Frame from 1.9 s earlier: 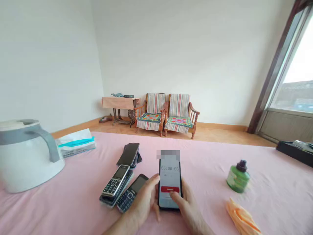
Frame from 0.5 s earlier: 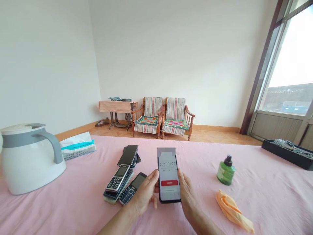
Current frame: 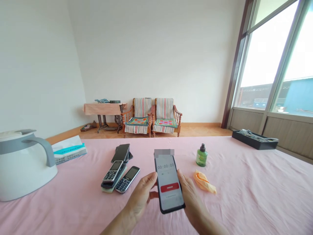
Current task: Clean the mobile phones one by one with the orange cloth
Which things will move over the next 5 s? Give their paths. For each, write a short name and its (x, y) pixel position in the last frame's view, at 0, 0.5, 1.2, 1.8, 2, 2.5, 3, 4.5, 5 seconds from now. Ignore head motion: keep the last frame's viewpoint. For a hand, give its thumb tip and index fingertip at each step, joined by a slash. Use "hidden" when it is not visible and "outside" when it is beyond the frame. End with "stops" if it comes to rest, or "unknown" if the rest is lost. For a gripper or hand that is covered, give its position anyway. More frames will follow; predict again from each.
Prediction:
black touchscreen smartphone: (169, 183) (183, 207) (198, 219) (203, 233) (201, 231) (197, 232) (198, 231) hidden hidden
left hand: (160, 173)/(166, 175) (171, 192)/(177, 191) (183, 203)/(191, 208) (184, 212)/outside (183, 211)/(184, 232) (178, 211)/(183, 224) (176, 209)/(181, 223) (179, 210)/(182, 209) (164, 216)/(170, 216)
right hand: (178, 171)/(167, 178) (201, 198)/(183, 199) (217, 221)/outside (218, 220)/outside (216, 218)/outside (208, 216)/outside (209, 215)/(180, 228) unknown

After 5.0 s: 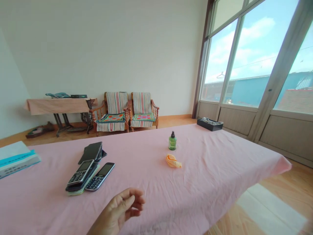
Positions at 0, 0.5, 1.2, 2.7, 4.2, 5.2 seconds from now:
orange cloth: (173, 161) (173, 161) (135, 163) (130, 174) (128, 166) (131, 169)
green spray bottle: (172, 142) (172, 142) (172, 142) hidden (151, 160) (147, 160)
left hand: (134, 196)/(140, 196) (112, 187)/(118, 185) (133, 156)/(135, 159) (132, 162)/(133, 158) (127, 160)/(129, 159) (131, 166)/(134, 163)

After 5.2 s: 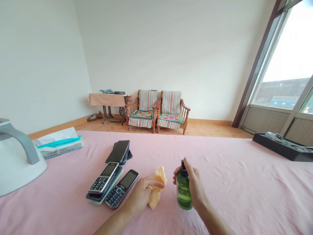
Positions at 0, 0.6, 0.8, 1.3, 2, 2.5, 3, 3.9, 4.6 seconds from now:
orange cloth: (157, 186) (165, 179) (161, 181) (158, 184) (156, 174) (155, 170) (156, 174) (159, 184) (160, 188)
green spray bottle: (184, 188) (188, 187) (187, 189) (180, 195) (180, 193) (182, 192) (186, 186) (218, 176) (237, 183)
left hand: (160, 188)/(164, 184) (160, 183)/(164, 186) (158, 173)/(158, 176) (158, 171)/(158, 175) (154, 166)/(156, 161) (150, 165)/(153, 158) (152, 167)/(154, 162) (156, 177)/(159, 171) (159, 179)/(161, 174)
right hand: (185, 160)/(176, 176) (191, 160)/(181, 174) (188, 161)/(178, 177) (177, 165)/(169, 183) (175, 165)/(172, 182) (176, 165)/(172, 180) (190, 161)/(180, 172) (231, 158)/(215, 163) (254, 168)/(236, 171)

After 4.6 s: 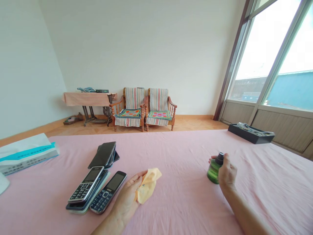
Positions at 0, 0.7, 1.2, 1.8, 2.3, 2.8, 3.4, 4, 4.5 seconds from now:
orange cloth: (148, 185) (149, 185) (148, 184) (148, 182) (151, 187) (148, 192) (157, 187) (167, 179) (167, 180)
green spray bottle: (215, 169) (200, 163) (175, 147) (156, 136) stops
right hand: (227, 154)/(214, 158) (208, 147)/(197, 153) unknown

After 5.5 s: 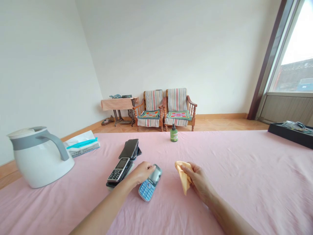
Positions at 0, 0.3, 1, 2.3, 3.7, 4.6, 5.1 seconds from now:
orange cloth: (183, 175) (184, 175) (175, 168) (168, 175) (169, 174) (163, 188) (161, 187)
dark blue keypad phone: (150, 183) (153, 185) (169, 180) (166, 177) (164, 176) (158, 169) (159, 169)
left hand: (158, 169)/(152, 175) (160, 168)/(153, 174) (168, 165)/(170, 169) (163, 164)/(166, 167) (162, 163)/(169, 160) (154, 158)/(163, 160) (155, 158)/(164, 161)
right hand: (182, 165)/(180, 169) (183, 165)/(180, 167) (177, 169)/(171, 165) (177, 182)/(164, 173) (178, 180)/(164, 169) (174, 194)/(160, 184) (173, 193)/(158, 182)

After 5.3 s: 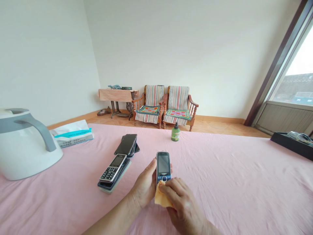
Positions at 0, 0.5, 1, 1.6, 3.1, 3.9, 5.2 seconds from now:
orange cloth: (162, 195) (163, 197) (169, 190) (169, 189) (168, 186) (167, 182) (169, 191)
dark blue keypad phone: (163, 173) (162, 172) (162, 172) (160, 171) (162, 175) (162, 177) (164, 185)
left hand: (157, 158)/(168, 163) (154, 157)/(165, 161) (154, 157)/(166, 161) (153, 157)/(163, 159) (161, 162)/(164, 170) (160, 166)/(160, 166) (162, 171)/(164, 162)
right hand: (175, 201)/(158, 190) (175, 204)/(160, 193) (178, 197)/(165, 185) (177, 195)/(164, 184) (180, 194)/(166, 184) (176, 188)/(164, 180) (180, 199)/(166, 189)

